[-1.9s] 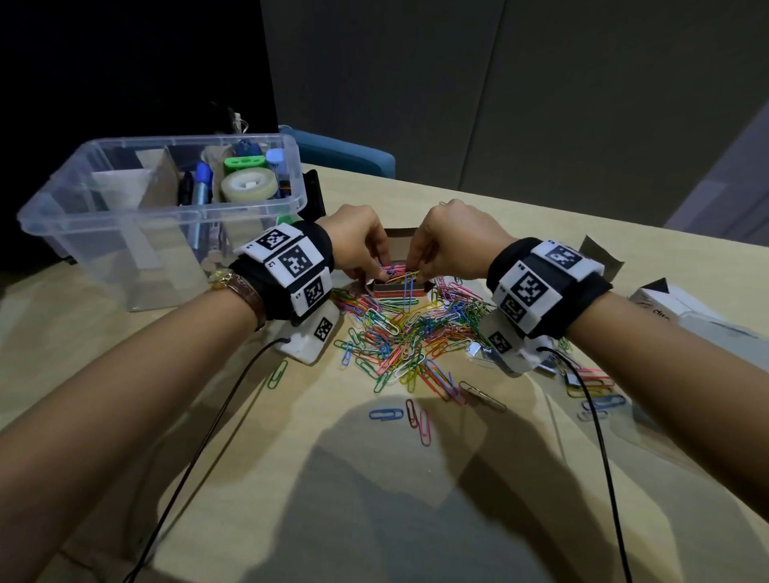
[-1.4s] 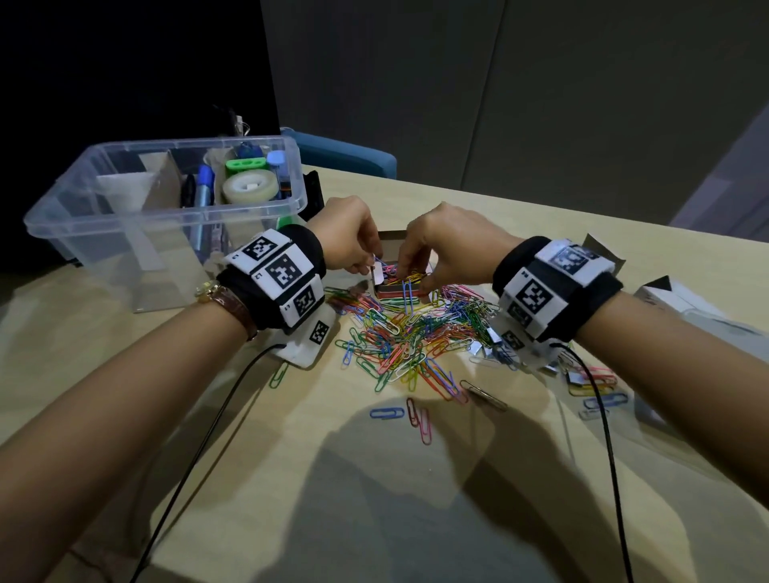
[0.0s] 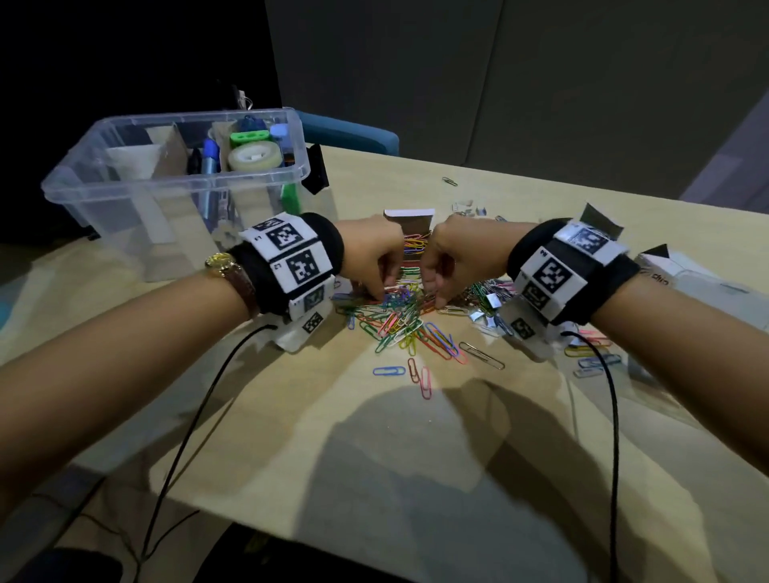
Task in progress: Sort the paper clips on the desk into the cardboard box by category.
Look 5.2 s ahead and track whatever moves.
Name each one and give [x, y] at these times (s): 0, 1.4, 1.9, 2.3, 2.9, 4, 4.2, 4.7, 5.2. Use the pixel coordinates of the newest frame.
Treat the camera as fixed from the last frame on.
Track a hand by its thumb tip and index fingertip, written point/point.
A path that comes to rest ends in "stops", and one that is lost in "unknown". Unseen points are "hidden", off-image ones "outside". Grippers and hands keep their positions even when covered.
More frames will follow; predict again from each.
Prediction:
white paper clip: hidden [383, 228] [400, 215] [416, 242] hidden hidden hidden hidden hidden
bunch of mixed-colour paper clips: hidden hidden hidden hidden [400, 292] [403, 246] [400, 252] [401, 259] hidden
left hand: [384, 295]/[385, 284] [375, 244]/[383, 229] [390, 231]/[398, 219] [399, 239]/[416, 232] [386, 312]/[367, 283] [370, 270]/[369, 264] [363, 264]/[363, 257] [377, 291]/[370, 276] [373, 308]/[363, 285]
right hand: [433, 306]/[432, 291] [421, 238]/[410, 234] [429, 238]/[422, 237] [451, 212]/[445, 212] [414, 310]/[394, 281] [399, 224]/[396, 223] [401, 229]/[394, 223] [410, 247]/[411, 237] [393, 290]/[400, 277]

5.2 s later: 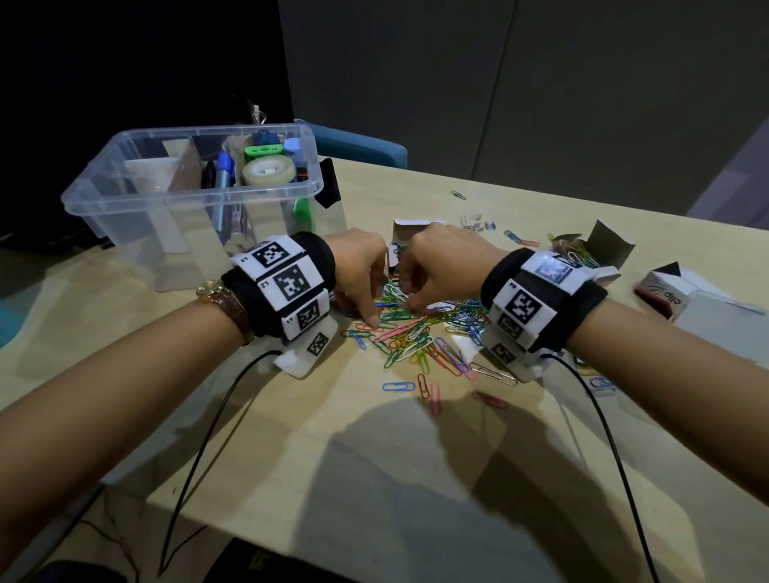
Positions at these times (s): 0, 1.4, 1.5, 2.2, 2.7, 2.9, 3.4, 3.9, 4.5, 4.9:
small red cardboard paper clip box: [405, 250] [405, 250] [405, 250] [405, 250] [405, 250] [433, 239] [428, 232] [427, 226] [431, 219] [428, 218]
bunch of green and orange paper clips: [392, 310] [406, 231] [408, 236] [429, 254] [421, 250] hidden hidden hidden hidden hidden
left hand: [383, 323]/[373, 299] [405, 229]/[402, 224] [404, 234]/[399, 230] [424, 259]/[418, 241] [410, 273]/[395, 247] [415, 258]/[406, 230] [412, 262]/[415, 219] [406, 238]/[409, 215] [397, 254]/[399, 239] [407, 257]/[402, 227]
right hand: [403, 305]/[410, 292] [407, 251]/[412, 244] [417, 246]/[420, 243] [463, 237]/[466, 238] [448, 243]/[450, 256] [452, 236]/[451, 238] [432, 245]/[435, 230] [452, 227]/[457, 230] [459, 237]/[452, 248] [462, 228]/[453, 230]

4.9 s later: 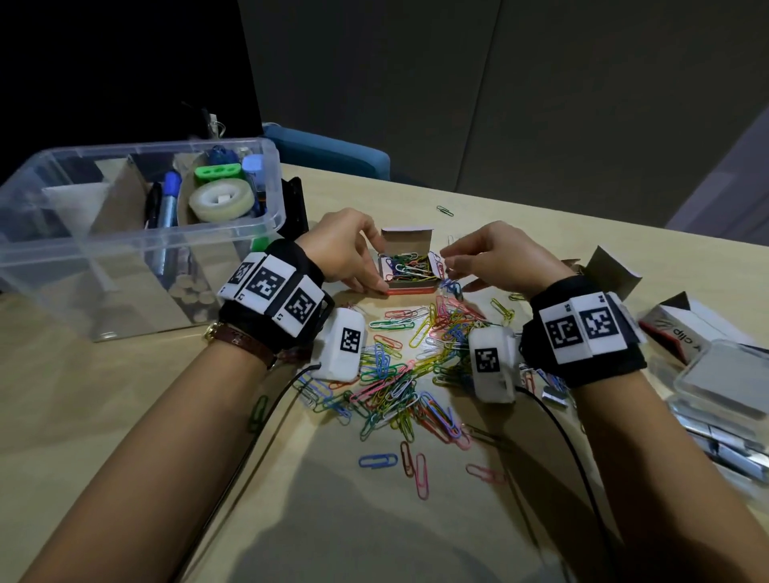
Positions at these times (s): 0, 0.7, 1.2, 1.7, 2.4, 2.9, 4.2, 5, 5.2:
small red cardboard paper clip box: [410, 272] [411, 271] [413, 272] [407, 272] [407, 271] [406, 280] [439, 237] [442, 212] [437, 208]
left hand: [388, 291]/[382, 254] [399, 271]/[384, 269] [392, 266]/[406, 249] [399, 268]/[373, 252] [421, 262]/[383, 270] [392, 301]/[387, 269] [420, 255]/[428, 229] [415, 192]/[429, 189] [409, 193]/[425, 177]
right hand: [451, 256]/[441, 257] [441, 278]/[430, 265] [452, 269]/[439, 275] [444, 268]/[436, 267] [434, 264]/[429, 252] [444, 301]/[433, 284] [516, 205]/[510, 204] [464, 192]/[443, 191] [467, 186]/[436, 174]

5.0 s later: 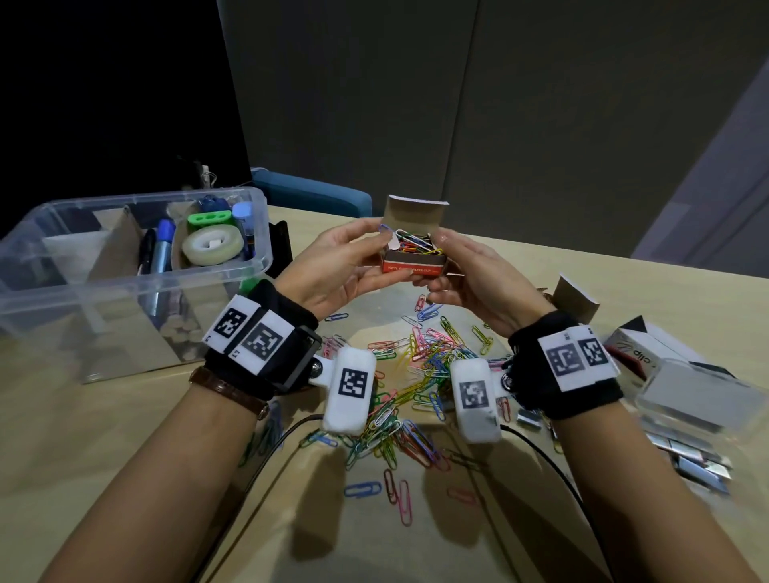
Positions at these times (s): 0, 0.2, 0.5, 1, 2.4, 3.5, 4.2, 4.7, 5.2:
small red cardboard paper clip box: [413, 251] [408, 248] [403, 247] [405, 236] [430, 220] [432, 206] stops
left hand: [389, 234]/[402, 230] [384, 235]/[397, 221] [384, 231]/[399, 222] [380, 217]/[400, 220] [415, 230]/[408, 191] [408, 209]/[416, 159] [415, 212]/[421, 176] [423, 225]/[428, 179] [421, 215]/[428, 180]
right hand: [433, 233]/[415, 231] [435, 228]/[407, 218] [425, 219]/[396, 219] [427, 232]/[414, 212] [455, 202]/[425, 212] [471, 187]/[439, 169] [462, 179]/[431, 182] [470, 172]/[436, 181] [457, 180]/[429, 181]

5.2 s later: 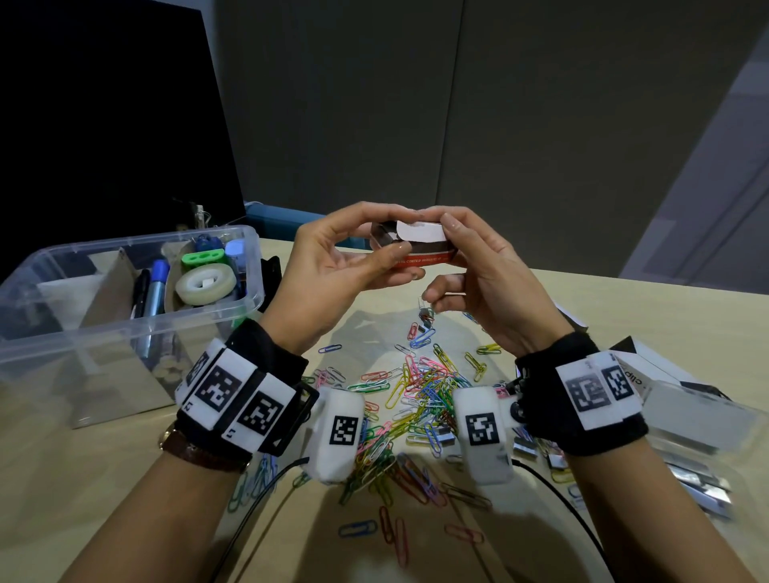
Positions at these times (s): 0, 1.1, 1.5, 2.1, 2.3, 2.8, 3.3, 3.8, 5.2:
small red cardboard paper clip box: [413, 244] [419, 241] [419, 256] [415, 233] [416, 237] [422, 260] [402, 230] [412, 237] outside
left hand: [405, 252]/[411, 218] [415, 257]/[414, 246] [395, 256]/[408, 243] [381, 224]/[405, 209] [383, 222]/[408, 211] [384, 232]/[420, 230] [367, 213]/[395, 208] [383, 228]/[391, 202] outside
right hand: [439, 217]/[412, 219] [432, 231]/[426, 196] [443, 241]/[412, 225] [427, 253]/[431, 201] [443, 262]/[439, 198] [464, 240]/[425, 219] [427, 250]/[437, 185] [433, 240]/[436, 198] [16, 171]/outside

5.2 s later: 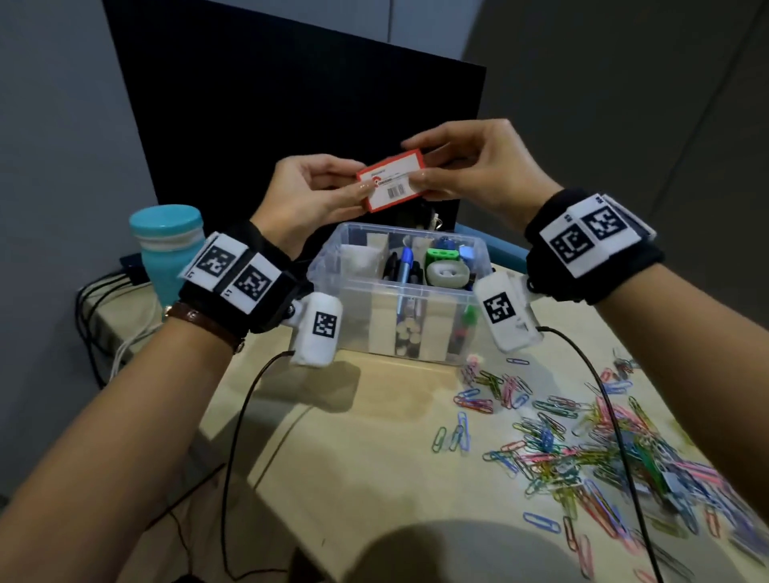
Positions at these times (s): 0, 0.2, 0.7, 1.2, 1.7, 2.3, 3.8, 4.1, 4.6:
small red cardboard paper clip box: [392, 180] [381, 215] [356, 264] [358, 311] [358, 325] [357, 316] hidden [353, 334] [353, 334]
left hand: [373, 187]/[365, 172] [353, 204]/[358, 203] [333, 240]/[338, 226] [328, 243]/[323, 231] [330, 241]/[322, 233] [330, 243]/[325, 233] [418, 210]/[418, 188] [623, 331]/[616, 315] [725, 388]/[714, 363]
right hand: [414, 175]/[408, 149] [396, 208]/[391, 188] [355, 264]/[344, 245] [353, 287]/[340, 281] [346, 294]/[341, 290] [344, 290]/[344, 283] [526, 255]/[494, 263] [706, 358]/[681, 358] outside

